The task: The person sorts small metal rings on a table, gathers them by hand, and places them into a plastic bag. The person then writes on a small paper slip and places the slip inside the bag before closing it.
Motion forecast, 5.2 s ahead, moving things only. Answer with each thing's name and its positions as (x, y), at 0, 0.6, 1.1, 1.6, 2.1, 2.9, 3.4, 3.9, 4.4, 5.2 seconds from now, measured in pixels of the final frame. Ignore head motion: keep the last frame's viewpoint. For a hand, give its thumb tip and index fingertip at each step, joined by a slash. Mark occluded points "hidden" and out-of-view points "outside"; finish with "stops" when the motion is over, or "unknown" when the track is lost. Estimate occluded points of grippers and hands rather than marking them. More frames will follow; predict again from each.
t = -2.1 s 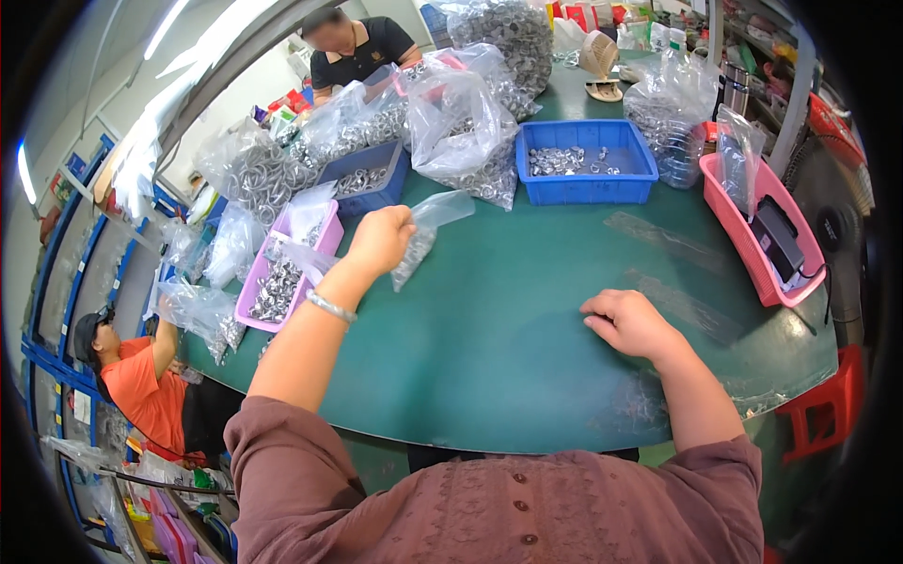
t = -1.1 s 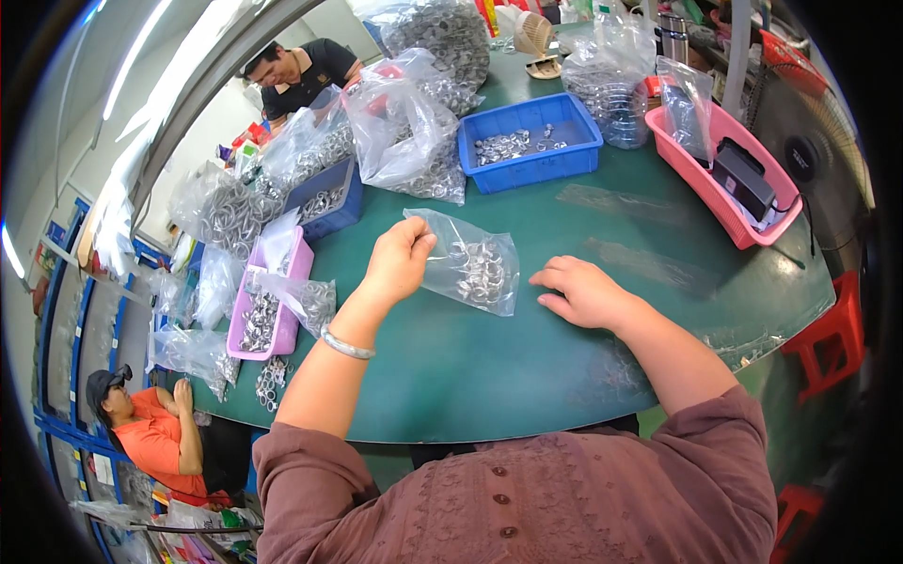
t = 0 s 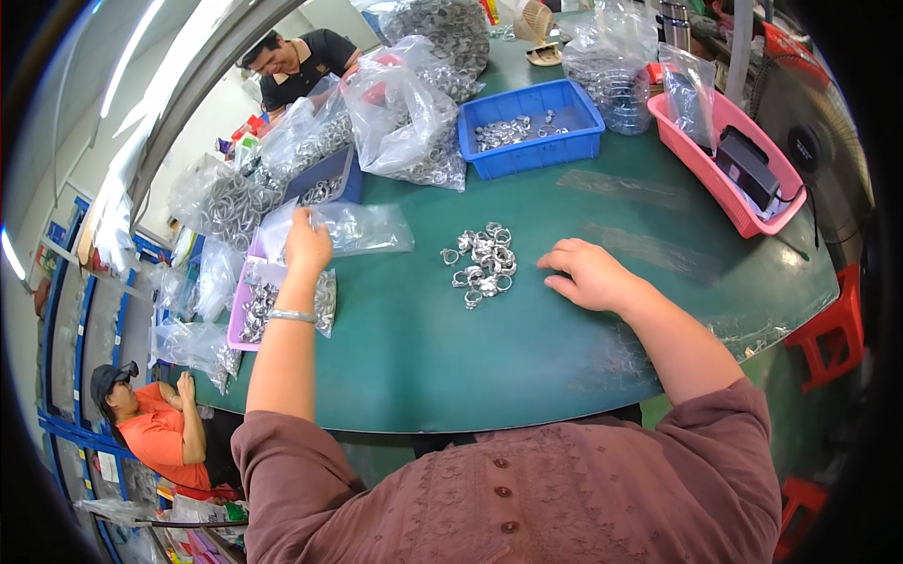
left hand: (321, 219)/(308, 207) (376, 243)/(362, 229) (387, 250)/(372, 222) (494, 305)/(482, 262) (494, 303)/(487, 268) (483, 297)/(484, 283) (485, 295)/(487, 286) (482, 293)/(477, 290) (487, 295)/(475, 284) (487, 300)/(484, 280)

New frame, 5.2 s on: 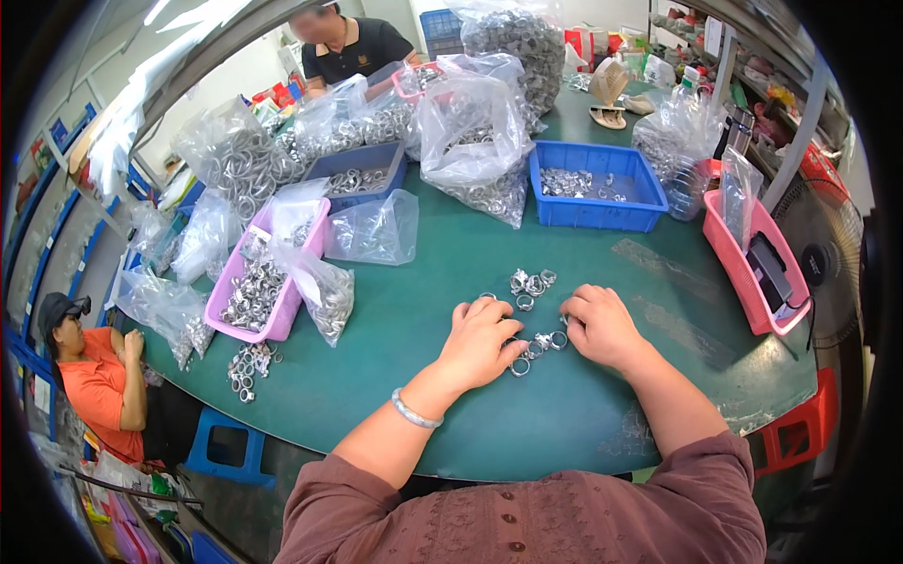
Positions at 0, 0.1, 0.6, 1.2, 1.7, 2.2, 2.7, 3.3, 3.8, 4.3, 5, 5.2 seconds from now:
pile of silver metal rings: (535, 321) (533, 321) (532, 320) (530, 318) (531, 314) (530, 309) (534, 305) (535, 283) stops
silver metal ring: hidden hidden hidden hidden hidden hidden hidden (524, 353) (534, 333) (530, 331) (529, 328) (526, 325)
left hand: (519, 347)/(520, 325) (516, 339)/(515, 316) (519, 345)/(524, 321) (510, 339)/(508, 331) (522, 363)/(522, 339) (521, 354)/(519, 337) (517, 362)/(520, 334) (499, 368)/(502, 344) (525, 356)/(521, 336) (518, 334)/(521, 331) (525, 334)/(529, 315) (514, 322)/(522, 316)
right hand: (576, 321)/(564, 314) (572, 321)/(566, 310) (553, 342)/(549, 332) (544, 351)/(535, 334) (550, 345)/(545, 326) (555, 337)/(546, 316) (556, 338)/(546, 313) (534, 361)/(525, 341) (539, 351)/(538, 324) (539, 345)/(540, 324) (538, 344)/(535, 308) (538, 342)/(537, 301)

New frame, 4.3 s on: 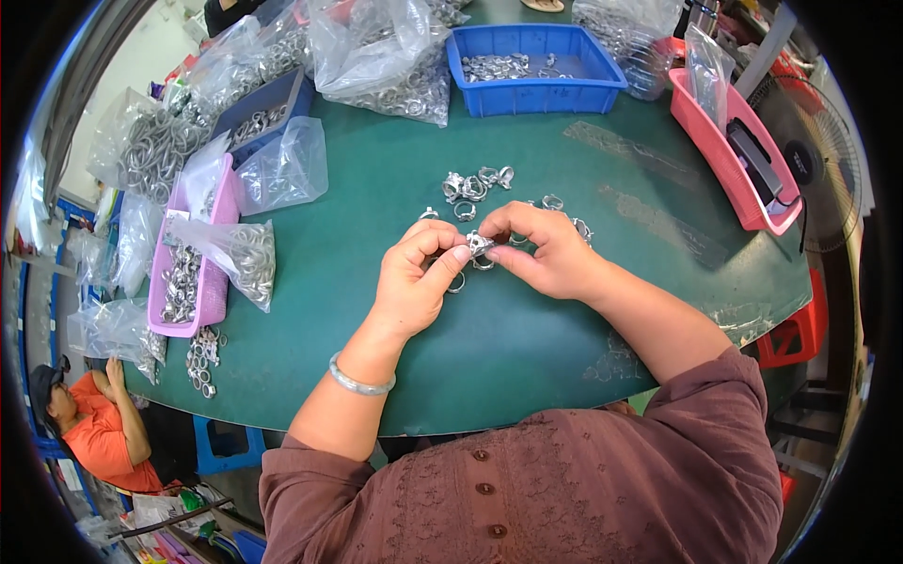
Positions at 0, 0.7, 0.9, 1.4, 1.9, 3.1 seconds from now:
silver metal ring: (477, 245) (474, 243) (469, 240) (470, 244) (439, 226) (434, 256)
silver metal ring: hidden hidden hidden hidden (483, 257) (478, 232)
left hand: (463, 252)/(466, 248) (470, 251)/(472, 226) (455, 239)/(464, 229) (457, 240)/(473, 221) (430, 223)/(455, 218) (433, 231)/(451, 216)
right hand: (492, 261)/(487, 235) (489, 260)/(475, 217) (489, 258)/(475, 209) (486, 258)/(474, 214) (494, 270)/(488, 246) (493, 245)/(488, 227)

